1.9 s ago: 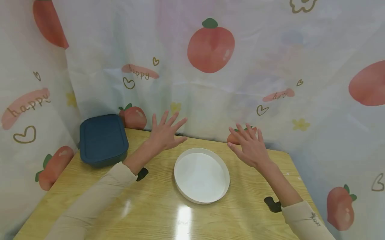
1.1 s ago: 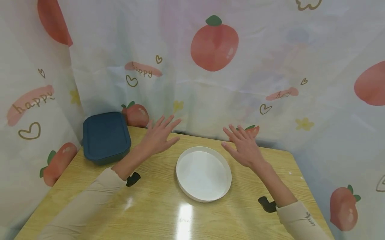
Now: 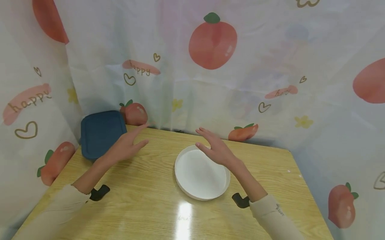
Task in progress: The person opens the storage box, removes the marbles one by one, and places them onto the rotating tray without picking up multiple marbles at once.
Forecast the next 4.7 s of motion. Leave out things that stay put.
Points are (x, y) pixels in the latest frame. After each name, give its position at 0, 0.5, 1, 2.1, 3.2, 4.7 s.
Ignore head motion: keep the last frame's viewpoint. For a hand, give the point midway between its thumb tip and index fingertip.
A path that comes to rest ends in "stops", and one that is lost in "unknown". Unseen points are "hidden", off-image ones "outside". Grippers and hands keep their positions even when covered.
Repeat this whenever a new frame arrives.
left hand: (156, 132) (136, 136) (120, 140) (98, 138) (91, 137) (94, 143)
right hand: (203, 137) (189, 138) (177, 137) (152, 135) (138, 135) (131, 138)

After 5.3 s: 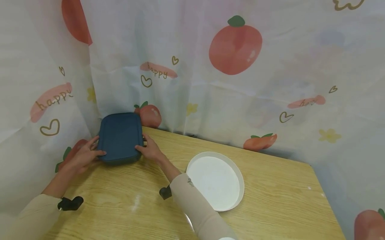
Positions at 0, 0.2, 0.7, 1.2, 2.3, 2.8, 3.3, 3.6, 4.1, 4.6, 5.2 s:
dark blue box lid: (120, 137) (121, 137) (122, 136) (126, 135) (139, 139) (145, 143) (153, 149) (157, 153) (161, 156) (162, 162) (161, 166)
dark blue storage box: (122, 145) (122, 145) (123, 145) (126, 144) (139, 147) (145, 151) (153, 157) (157, 161) (161, 165) (162, 168) (161, 172)
left hand: (109, 143) (110, 143) (111, 143) (114, 140) (124, 142) (130, 145) (138, 149) (142, 151) (145, 155) (146, 160) (146, 165)
right hand: (146, 138) (147, 138) (148, 139) (152, 139) (165, 145) (171, 150) (178, 159) (182, 163) (185, 169) (187, 174) (186, 178)

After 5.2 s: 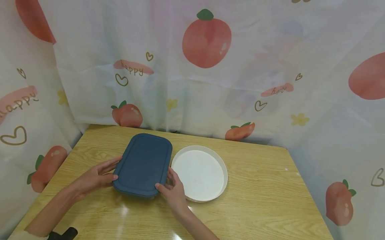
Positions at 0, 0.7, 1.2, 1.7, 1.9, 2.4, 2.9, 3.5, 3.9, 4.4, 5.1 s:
left hand: (128, 166) (127, 172) (128, 173) (128, 174) (128, 174) (129, 174) (136, 178) (152, 190) (153, 197) (152, 200) (151, 200)
right hand: (170, 174) (170, 175) (170, 176) (170, 176) (169, 178) (168, 183) stops

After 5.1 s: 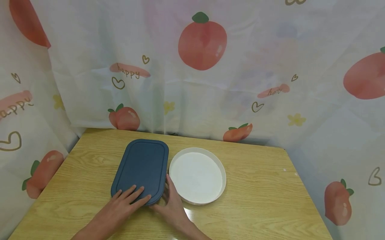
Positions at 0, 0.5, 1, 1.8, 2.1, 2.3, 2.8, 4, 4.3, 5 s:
dark blue box lid: (141, 171) (141, 171) (140, 167) (135, 160) (133, 157) (130, 155) (114, 152) (87, 156) (84, 160) (73, 167)
left hand: (149, 203) (149, 203) (143, 197) (135, 186) (129, 184) (125, 179) (104, 173) (65, 169) (59, 174) (48, 179)

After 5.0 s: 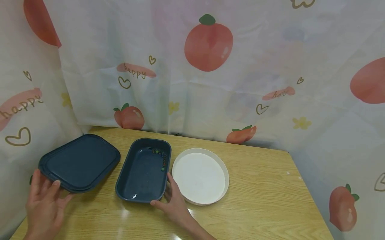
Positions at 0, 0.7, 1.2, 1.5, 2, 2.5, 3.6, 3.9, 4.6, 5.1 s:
dark blue box lid: (79, 163) (79, 169) (80, 173) (82, 177) stops
left hand: (55, 175) (52, 186) (53, 196) (56, 203) (59, 206) (69, 194) (111, 173) (122, 171) (137, 166) (148, 162)
right hand: (168, 184) (168, 184) (168, 184) (168, 184) (168, 184) (168, 184) (177, 178) (181, 176) (196, 182) (209, 185)

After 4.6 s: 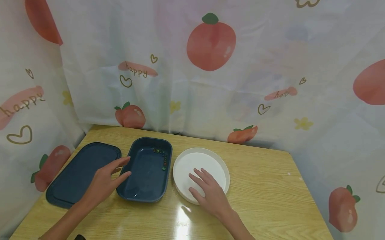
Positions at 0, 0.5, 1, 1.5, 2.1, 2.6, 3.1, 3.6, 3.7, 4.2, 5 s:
green glass marble: (164, 168) (164, 168) (164, 168) (164, 168) (164, 168) (164, 168) (164, 168) (165, 157) (166, 154) (185, 153) (200, 157)
left hand: (138, 165) (149, 161) (163, 163) (169, 163) (172, 166) (172, 168) (172, 168) (174, 157) (175, 154) (193, 153) (207, 156)
right hand: (197, 181) (210, 185) (213, 196) stops

